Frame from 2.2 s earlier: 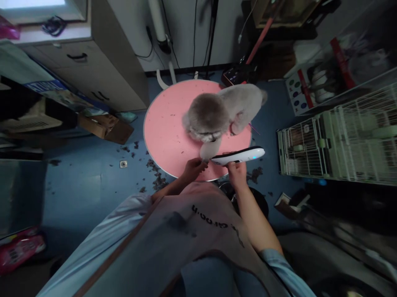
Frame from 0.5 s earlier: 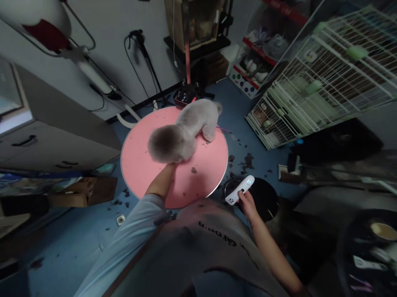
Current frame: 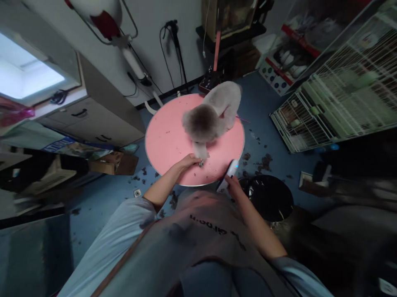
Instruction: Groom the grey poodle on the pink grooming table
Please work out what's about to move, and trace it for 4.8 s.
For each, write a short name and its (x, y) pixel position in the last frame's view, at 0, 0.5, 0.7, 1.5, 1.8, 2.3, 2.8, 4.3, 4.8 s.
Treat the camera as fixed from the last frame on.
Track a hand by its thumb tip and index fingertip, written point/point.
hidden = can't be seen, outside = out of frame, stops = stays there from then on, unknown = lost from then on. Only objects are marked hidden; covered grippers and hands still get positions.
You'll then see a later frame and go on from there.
white and black electric pet clipper: (232, 177) (211, 175) (201, 178) (221, 165) (221, 162) (218, 155) (220, 173) (240, 183) (237, 164)
grey poodle: (214, 113) (215, 123) (215, 121) (217, 115) (218, 113) (220, 120) (221, 125) (202, 125) (194, 122)
left hand: (204, 162)/(206, 159) (201, 166)/(201, 174) (203, 176)/(203, 178) (195, 168)/(192, 172) (195, 166)/(193, 170) (196, 164)/(194, 168) (193, 176)/(186, 179) (207, 160)/(205, 165) unknown

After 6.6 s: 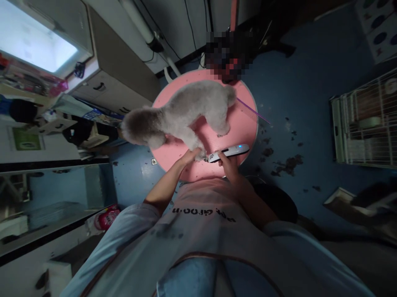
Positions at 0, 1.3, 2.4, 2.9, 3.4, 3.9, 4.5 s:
white and black electric pet clipper: (228, 153) (228, 157) (232, 158) (228, 152) (235, 148) (223, 153) (222, 153)
right hand: (218, 152)/(219, 157) (216, 155)/(218, 154) (220, 155)/(225, 152) (217, 152)/(220, 149) (225, 149)/(224, 147) (211, 158)/(215, 150) (211, 159)/(215, 150)

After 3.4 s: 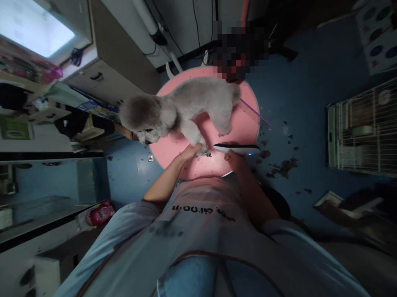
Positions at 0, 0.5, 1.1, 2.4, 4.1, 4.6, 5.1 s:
white and black electric pet clipper: (236, 148) (225, 153) (224, 153) (224, 144) (225, 148) (212, 155) (211, 161)
left hand: (203, 145)/(202, 149) (202, 145)/(202, 148) (203, 145)/(202, 150) (204, 147)/(202, 152) (202, 145)/(201, 148) (198, 144)/(202, 152) (211, 151)/(208, 158)
right hand: (227, 150)/(225, 147) (213, 157)/(217, 149) (212, 158)/(217, 150) (214, 149)/(218, 143) (214, 148)/(217, 147) (204, 162)/(206, 158) (205, 166)/(207, 160)

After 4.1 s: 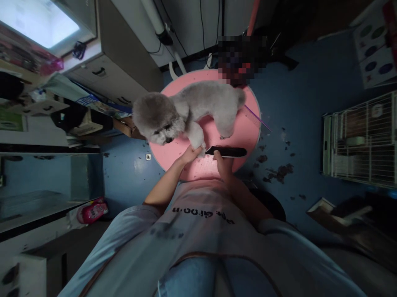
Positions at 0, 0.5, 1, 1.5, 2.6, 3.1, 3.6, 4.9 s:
white and black electric pet clipper: (226, 152) (214, 158) (212, 164) (236, 159) (226, 165) (228, 165) hidden (226, 168)
grey poodle: (192, 106) (192, 106) (191, 108) (189, 109) (184, 108) stops
left hand: (204, 148)/(202, 150) (200, 146)/(203, 154) (212, 154)/(209, 161) (207, 151)/(206, 155) (205, 156)/(204, 162) stops
right hand: (216, 151)/(218, 150) (205, 164)/(207, 161) (205, 168)/(207, 162) (227, 158)/(227, 155) (213, 164)/(223, 157) (215, 162)/(223, 156) unknown

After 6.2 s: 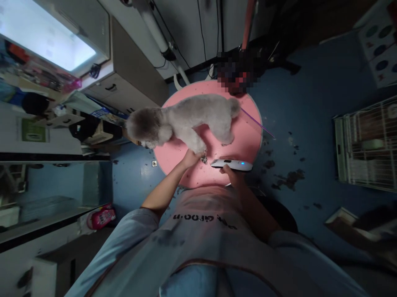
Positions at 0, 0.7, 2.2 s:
white and black electric pet clipper: (232, 165) (225, 160) (222, 152)
right hand: (223, 164)/(224, 159) (218, 160)/(218, 155) (215, 155)/(216, 151)

